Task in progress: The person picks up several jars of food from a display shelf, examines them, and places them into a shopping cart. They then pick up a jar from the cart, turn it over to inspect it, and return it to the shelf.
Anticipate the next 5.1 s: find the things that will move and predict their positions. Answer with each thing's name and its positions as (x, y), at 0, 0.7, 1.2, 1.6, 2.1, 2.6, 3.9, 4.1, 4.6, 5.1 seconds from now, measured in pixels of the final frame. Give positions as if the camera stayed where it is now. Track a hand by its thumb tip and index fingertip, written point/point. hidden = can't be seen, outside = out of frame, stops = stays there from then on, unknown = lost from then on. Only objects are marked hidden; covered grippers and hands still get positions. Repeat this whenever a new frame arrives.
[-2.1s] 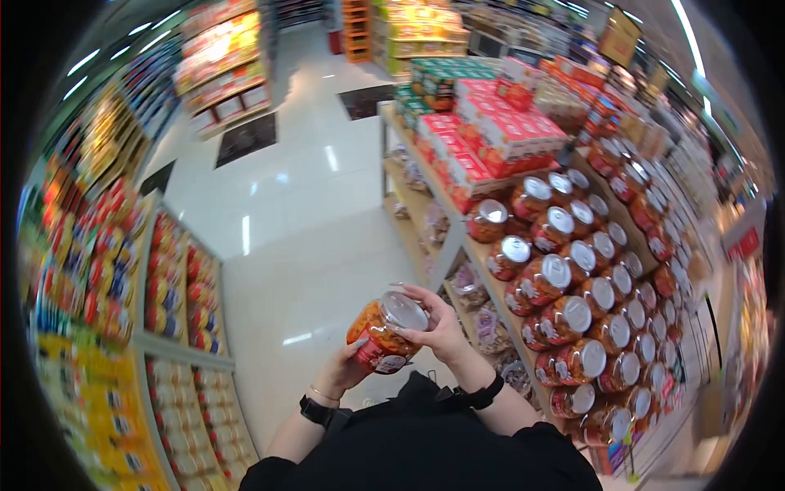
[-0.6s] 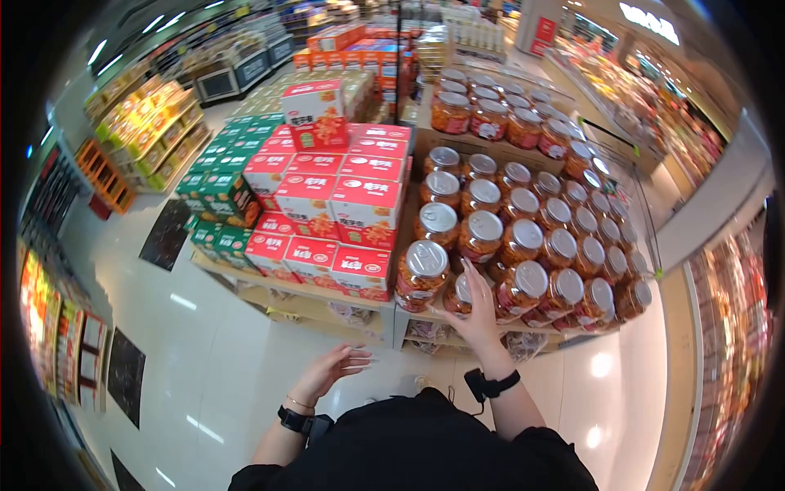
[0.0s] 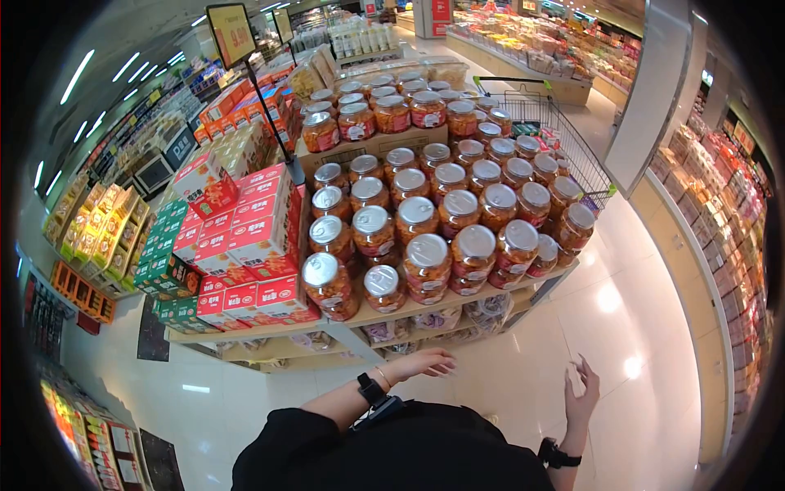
left hand: (444, 356)/(451, 358) (344, 331)/(316, 312) (347, 331)/(320, 304) (354, 314)/(323, 292) (363, 322)/(332, 305) (431, 383)/(425, 388) (542, 352)/(541, 355) (544, 356)/(538, 356) (568, 325)/(562, 329) (616, 327)/(614, 333)
right hand: (569, 380)/(584, 361) (563, 334)/(571, 313) (501, 327)/(509, 304) (511, 328)/(519, 305) (587, 332)/(596, 314) (644, 351)/(651, 336) (615, 196)/(610, 191) (603, 166)/(598, 163) (574, 133)/(572, 134) (556, 168)/(560, 157)

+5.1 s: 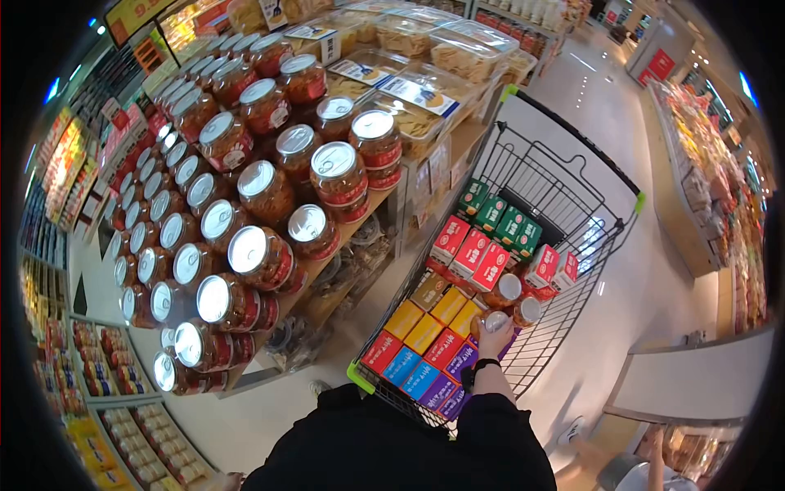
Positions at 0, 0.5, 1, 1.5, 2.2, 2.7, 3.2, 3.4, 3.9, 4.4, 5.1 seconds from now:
clear food jar with red label and silver lid: (491, 327) (477, 324) (155, 464) (165, 489) (128, 440) (106, 384) (87, 314) (90, 302) (94, 243) (108, 231) (119, 231)
left hand: (246, 469)/(248, 469) (261, 446)/(258, 440) outside/(143, 439) outside/(155, 482) (124, 457)/(127, 441) (92, 393)/(100, 379) (74, 319)/(86, 308) (78, 304)/(91, 294) (84, 258)/(93, 247) (92, 222)/(90, 203) (104, 222)/(103, 197)
right hand: (477, 321)/(511, 315) (462, 332)/(493, 305) outside/(132, 440) (150, 487)/(142, 461) (111, 436)/(112, 425) (95, 375)/(100, 365) (78, 307)/(81, 292) (81, 296)/(84, 277) (87, 251)/(88, 226) (99, 237)/(104, 212) (111, 238)/(110, 213)

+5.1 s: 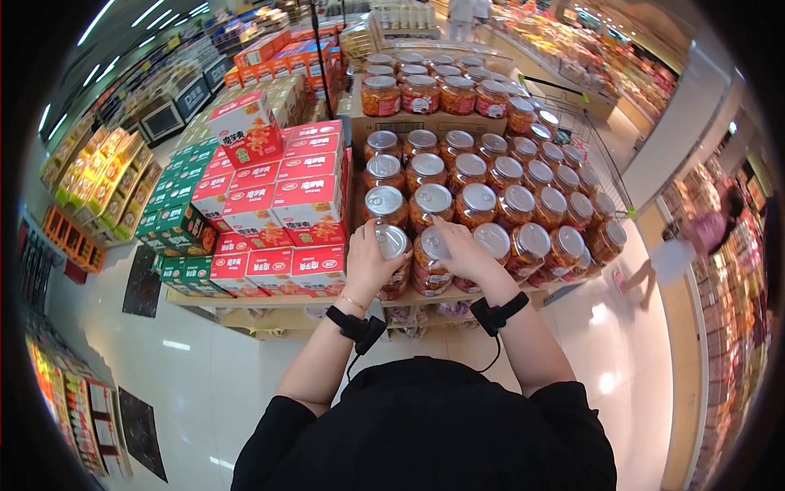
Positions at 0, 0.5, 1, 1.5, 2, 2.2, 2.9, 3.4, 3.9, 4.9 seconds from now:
clear food jar with red label and silver lid: hidden hidden hidden (576, 166) (576, 166) (576, 166) (576, 166) (576, 166) (575, 165) (627, 165)
left hand: (404, 256)/(377, 220) (406, 256)/(378, 216) (594, 347)/(606, 323) (648, 358)/(652, 354) (674, 289)/(675, 286) (672, 267)/(672, 264) (630, 218)/(626, 213) (620, 202)/(613, 198) (629, 195)/(623, 193) (638, 162)/(629, 156)
right hand: (436, 266)/(436, 219) (529, 352)/(549, 327) (611, 408)/(623, 397) (644, 426)/(650, 422) (684, 347)/(688, 343) (686, 324)/(689, 321) (680, 211)/(680, 205) (643, 152)/(638, 144) (591, 162)/(579, 154) (644, 148)/(638, 143)

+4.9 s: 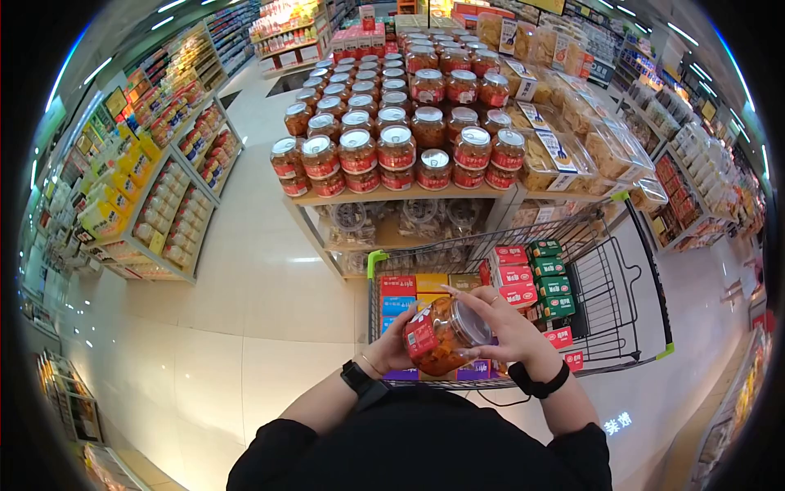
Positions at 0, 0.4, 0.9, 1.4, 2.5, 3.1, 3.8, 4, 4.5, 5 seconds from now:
clear food jar with red label and silver lid: (444, 334) (440, 312) (434, 321) (380, 332) (328, 358) (329, 359) (230, 395) (214, 395) (213, 368) (209, 271)
jar of dark red food with silver lid: (509, 362) (509, 362) (509, 362) (509, 362) (508, 362) (435, 330) (264, 412) (230, 401) (225, 356) (272, 244)
left hand: (413, 307)/(449, 312) (417, 308)/(429, 290) (416, 328)/(415, 303) (356, 335)/(377, 320) (296, 360)/(323, 341) (291, 370)/(317, 352) (186, 410)/(207, 389) (168, 403)/(191, 382) (172, 376)/(195, 361) (169, 256)/(213, 245)
right hand: (466, 359)/(457, 294) (466, 309)/(458, 293) (460, 295)/(438, 292) (472, 340)/(472, 327) (508, 368)/(512, 351) (442, 331)/(442, 298) (264, 380)/(257, 382) (224, 369)/(227, 369) (222, 334)/(229, 328) (281, 220)/(286, 225)

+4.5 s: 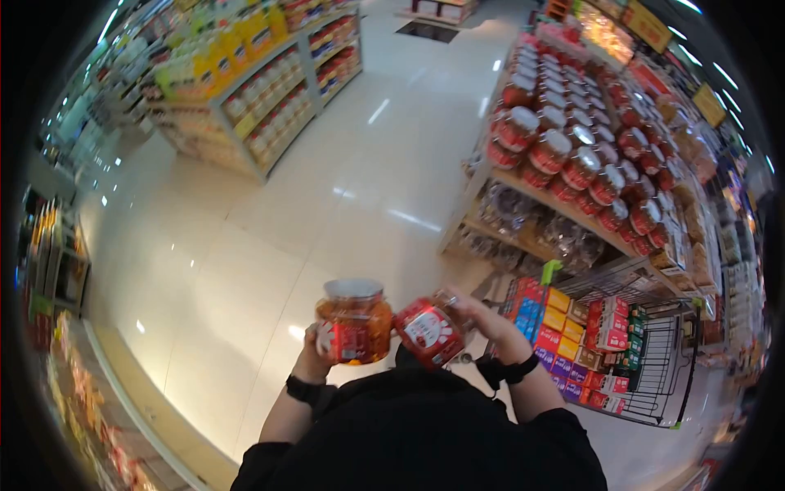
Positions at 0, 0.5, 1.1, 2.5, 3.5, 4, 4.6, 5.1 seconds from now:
clear food jar with red label and silver lid: (353, 323) (426, 198) (441, 116) (486, 93) (517, 89) (486, 66) (505, 97) (509, 105)
jar of dark red food with silver lid: (433, 329) (541, 215) (636, 166) (632, 190) (622, 198) stops
left hand: (314, 333)/(343, 312) (397, 167)/(451, 183) (432, 84)/(468, 114) (493, 81)/(503, 93) (504, 76)/(517, 85) (469, 45)/(485, 58) (423, 56)/(433, 68) (434, 66)/(442, 77)
right hand: (453, 304)/(434, 292) (553, 209)/(532, 208) (648, 172)/(649, 174) (634, 200)/(640, 184) (554, 83)/(543, 57) (487, 49)/(487, 32) (503, 92)/(506, 75) (507, 101)/(513, 83)

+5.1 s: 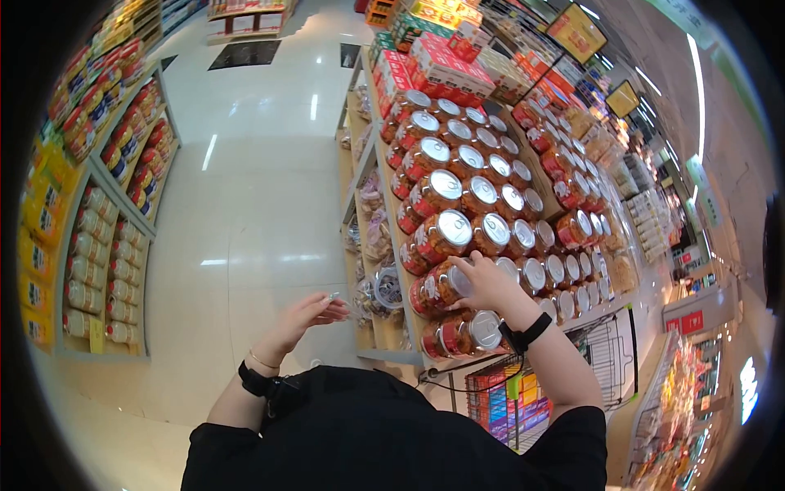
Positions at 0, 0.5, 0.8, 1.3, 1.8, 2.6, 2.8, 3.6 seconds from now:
wire shopping cart with green corners: (540, 387) (540, 387) (540, 387) (543, 384) (542, 387) (501, 414) (484, 423) (393, 446)
left hand: (326, 298)/(343, 304) (392, 331)/(405, 339) (458, 384)/(461, 388) (484, 445)/(484, 445) (411, 479)/(419, 472) outside outside outside
right hand: (458, 308)/(455, 257) (577, 341)/(583, 336) (529, 435)/(545, 431) (506, 456)/(518, 449) (496, 462)/(508, 457) outside outside outside

